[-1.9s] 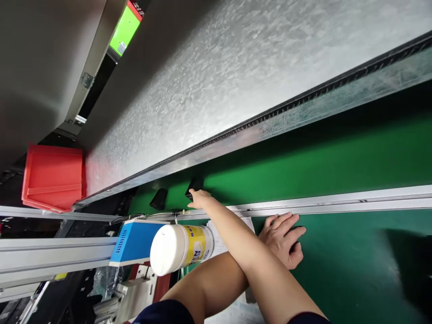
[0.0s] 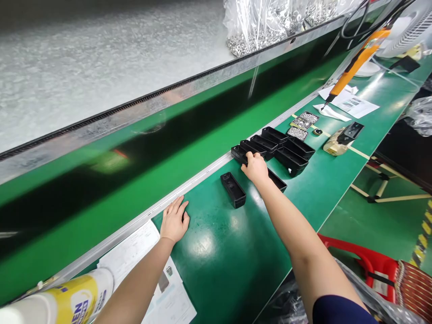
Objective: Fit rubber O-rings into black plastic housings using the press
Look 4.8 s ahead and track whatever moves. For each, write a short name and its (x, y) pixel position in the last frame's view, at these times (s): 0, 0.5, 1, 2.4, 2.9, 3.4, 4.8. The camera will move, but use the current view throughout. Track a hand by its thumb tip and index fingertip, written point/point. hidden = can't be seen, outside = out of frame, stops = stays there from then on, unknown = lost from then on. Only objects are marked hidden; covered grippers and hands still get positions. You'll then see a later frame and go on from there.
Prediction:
black plastic housing: (240, 156) (261, 146) stops
black plastic housing: (277, 181) (277, 181) hidden (289, 161) (294, 161) stops
black plastic housing: (299, 149) (299, 149) (299, 149) (299, 149) (320, 149) hidden (308, 143)
right hand: (246, 165)/(248, 158) (245, 162)/(251, 146) (252, 155)/(253, 147) (290, 171)/(290, 161) (334, 148)/(337, 147) unknown

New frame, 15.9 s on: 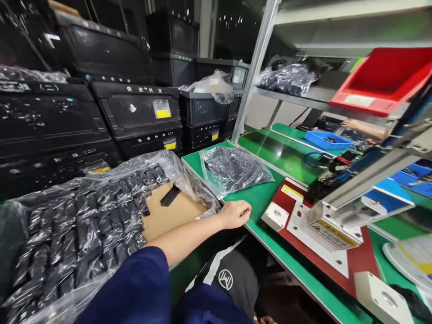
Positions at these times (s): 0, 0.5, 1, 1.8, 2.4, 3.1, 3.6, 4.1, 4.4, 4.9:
black plastic housing: (170, 195) (174, 195) (203, 208) (350, 272) (332, 293) (338, 299) (333, 313) outside outside outside
left hand: (245, 211)/(245, 211) (176, 196)/(169, 200) unknown

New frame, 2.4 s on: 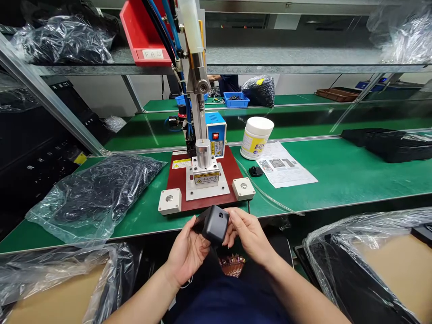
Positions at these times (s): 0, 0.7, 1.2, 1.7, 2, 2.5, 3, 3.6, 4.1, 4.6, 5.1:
black plastic housing: (212, 224) (214, 225) (219, 234) (227, 247) (223, 250) (222, 251) (218, 246) (223, 251) (226, 250) (224, 243) (222, 240)
left hand: (197, 219)/(210, 221) (195, 217)/(199, 216) (207, 228)/(206, 212) (234, 264)/(222, 233) (230, 263)/(217, 236) (229, 264)/(215, 237) (227, 261)/(208, 231) (231, 272)/(217, 234) (238, 266)/(222, 231) (228, 260)/(212, 226) (220, 257)/(209, 220)
right hand: (229, 213)/(217, 217) (236, 214)/(224, 216) (235, 220)/(218, 235) (241, 226)/(230, 241) (238, 229)/(228, 247) (236, 231)/(228, 251) (239, 228)/(226, 246) (240, 229)/(230, 243) (237, 232)/(229, 254) (242, 226)/(230, 243) (245, 216)/(229, 228)

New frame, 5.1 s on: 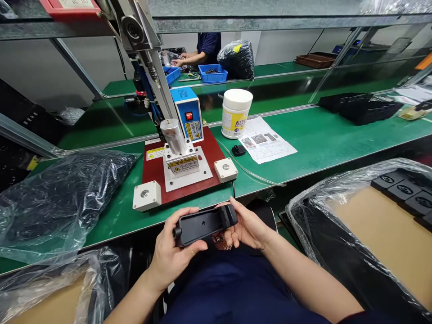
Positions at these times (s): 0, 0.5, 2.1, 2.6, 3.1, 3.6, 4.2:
black plastic housing: (205, 225) (174, 172) (167, 123) stops
small rubber O-ring: hidden hidden hidden (67, 217) (52, 236) hidden hidden
left hand: (203, 243)/(188, 208) (156, 176)/(161, 161) (47, 241)/(60, 241) (66, 219)/(64, 227) (49, 239)/(68, 251) (166, 183)/(159, 164) (169, 138)/(164, 117)
right hand: (228, 197)/(214, 210) (197, 174)/(194, 158) unknown

